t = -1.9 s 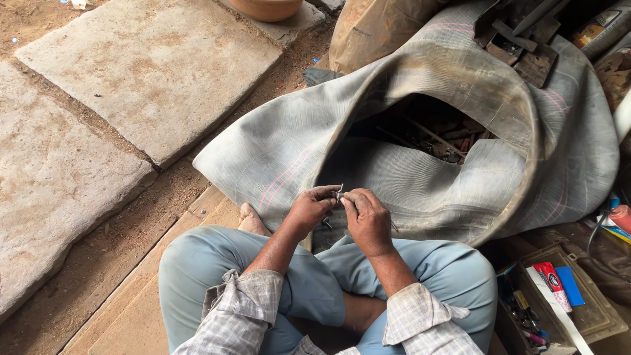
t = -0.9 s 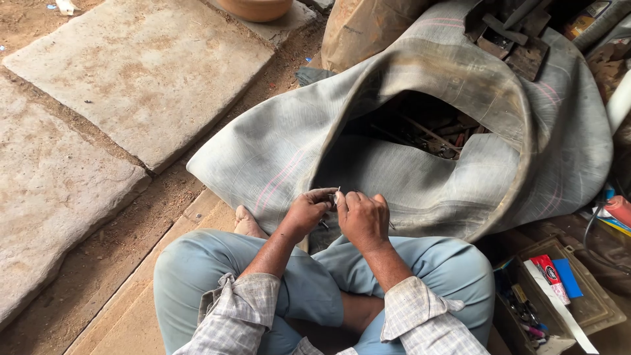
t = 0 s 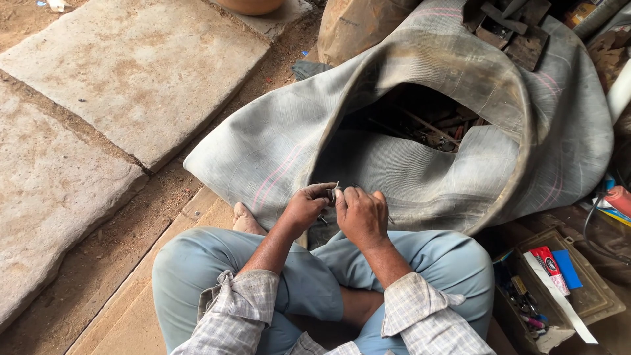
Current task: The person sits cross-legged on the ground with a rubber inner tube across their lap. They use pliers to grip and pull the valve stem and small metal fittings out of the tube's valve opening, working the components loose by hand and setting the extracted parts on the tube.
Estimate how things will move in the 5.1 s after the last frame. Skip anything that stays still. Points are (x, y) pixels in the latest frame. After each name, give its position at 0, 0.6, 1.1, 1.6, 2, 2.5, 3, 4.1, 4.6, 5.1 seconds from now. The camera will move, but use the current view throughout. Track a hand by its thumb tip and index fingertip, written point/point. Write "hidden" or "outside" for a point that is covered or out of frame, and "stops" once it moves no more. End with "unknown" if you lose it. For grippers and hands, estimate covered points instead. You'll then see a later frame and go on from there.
left hand: (328, 200)/(335, 186) (327, 200)/(335, 185) (328, 200)/(334, 184) (327, 202)/(334, 185) (325, 201)/(330, 185) (325, 196)/(321, 186) (326, 193)/(317, 181) stops
right hand: (338, 192)/(347, 205) (337, 193)/(345, 203) (335, 198)/(344, 179) (332, 200)/(340, 187) (355, 187)/(354, 208) (334, 202)/(343, 200) (332, 203)/(346, 185) (332, 200)/(341, 178) (333, 202)/(337, 190) (337, 188)/(340, 184)

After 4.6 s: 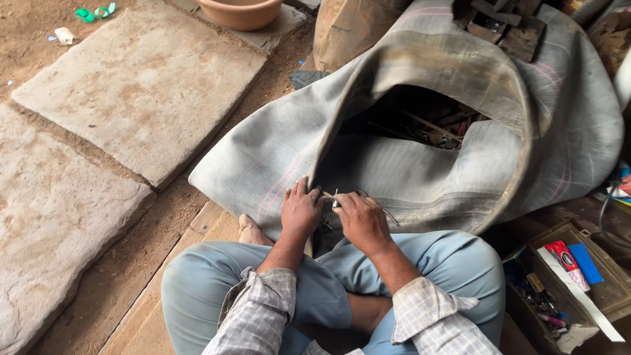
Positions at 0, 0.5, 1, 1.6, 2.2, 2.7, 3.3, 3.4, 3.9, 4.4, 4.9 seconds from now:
metal pliers: (337, 205) (337, 202) (341, 206) (335, 205) (335, 208) (334, 208) (334, 208) (335, 206) (334, 208) (337, 208) (349, 193)
right hand: (334, 209)/(337, 197) (337, 194)/(340, 191) (334, 207)/(343, 206) (335, 207)/(345, 209) (333, 206)/(345, 213) (333, 208)/(342, 213) (336, 208)/(342, 212) (336, 210)/(339, 208) (335, 207)/(340, 208) (329, 209)/(342, 208) (351, 195)/(354, 193)

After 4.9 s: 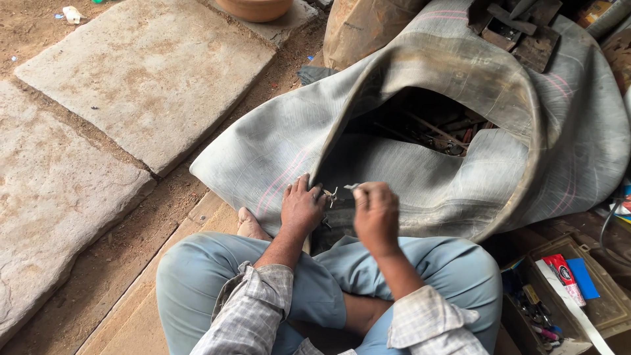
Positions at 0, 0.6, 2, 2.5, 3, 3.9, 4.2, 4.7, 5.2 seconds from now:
metal pliers: (354, 188) (361, 198) (360, 243) (365, 193) (367, 201) hidden hidden hidden hidden
silver cross-shaped valve tool: (332, 195) (321, 187) (332, 189) (332, 189) (331, 187) (335, 187) (334, 182) (337, 193) (336, 183)
small metal valve core: hidden (353, 209) (347, 198) (347, 198) (347, 198) (343, 193) (343, 194) (342, 195) (342, 188)
left hand: (325, 198)/(319, 186) (327, 190)/(319, 183) (276, 173)/(273, 167) (292, 172)/(288, 167) (318, 189)/(328, 181) (339, 177)/(328, 182) (328, 179)/(326, 181) (336, 196)/(336, 201) (330, 186)/(329, 183)
right hand: (356, 191)/(359, 189) (359, 202)/(365, 199) (354, 251)/(353, 248) (368, 218)/(366, 217) (361, 209)/(372, 203) (344, 199)/(343, 201) (339, 196)/(335, 197) (343, 183)/(343, 185) (347, 195)/(343, 198)

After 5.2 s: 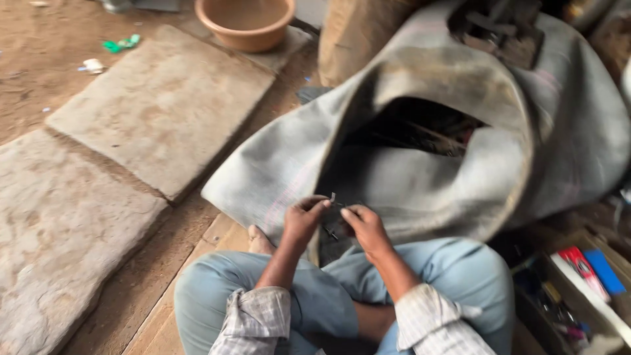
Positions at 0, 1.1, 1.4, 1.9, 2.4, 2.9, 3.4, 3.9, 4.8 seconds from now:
left hand: (328, 204)/(328, 201) (323, 207)/(324, 206) (330, 216)/(329, 219) (325, 203)/(325, 201) (324, 205)/(323, 208) (328, 217)/(328, 218) (328, 213)/(328, 216) (322, 211)/(322, 210) (321, 207)/(322, 207)

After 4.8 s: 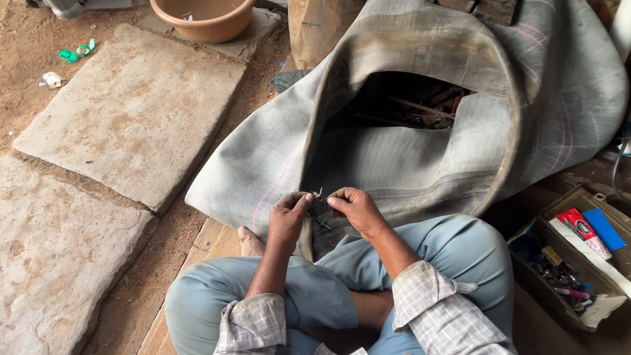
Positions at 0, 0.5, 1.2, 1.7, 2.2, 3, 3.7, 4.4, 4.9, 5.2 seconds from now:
left hand: (309, 196)/(311, 196) (326, 208)/(326, 213) (314, 195)/(315, 197) (327, 210)/(326, 215) (312, 201)/(313, 202) (322, 191)/(320, 193) (321, 192)/(320, 196) (311, 196)/(309, 200) (311, 194)/(311, 198) (315, 200)/(315, 205)
right hand: (330, 199)/(328, 202) (332, 191)/(331, 194) (330, 200)/(329, 204) (330, 193)/(331, 195) (328, 197)/(327, 201) (322, 211)/(321, 214) (322, 210)/(320, 214) (338, 205)/(335, 201) (330, 204)/(329, 204) (332, 199)/(333, 198)

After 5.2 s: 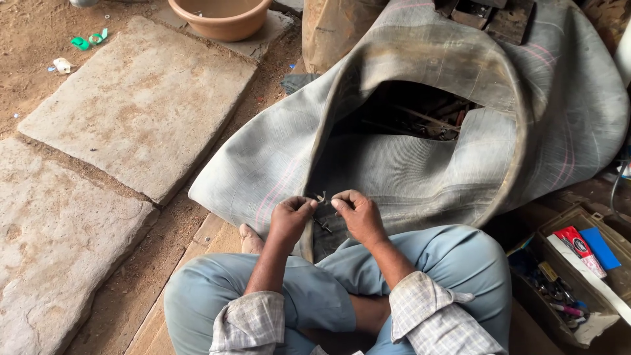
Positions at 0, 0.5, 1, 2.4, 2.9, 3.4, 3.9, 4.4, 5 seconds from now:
left hand: (315, 201)/(314, 206) (315, 198)/(313, 201) (316, 197)/(314, 201) (306, 198)/(307, 193) (318, 202)/(314, 193) stops
right hand: (332, 201)/(333, 200) (336, 196)/(337, 196) (338, 198)/(341, 192) (325, 208)/(331, 199) (327, 209)/(334, 203) (329, 213)/(331, 191) (317, 209)/(334, 208) (321, 205)/(336, 205) (314, 217)/(332, 212)

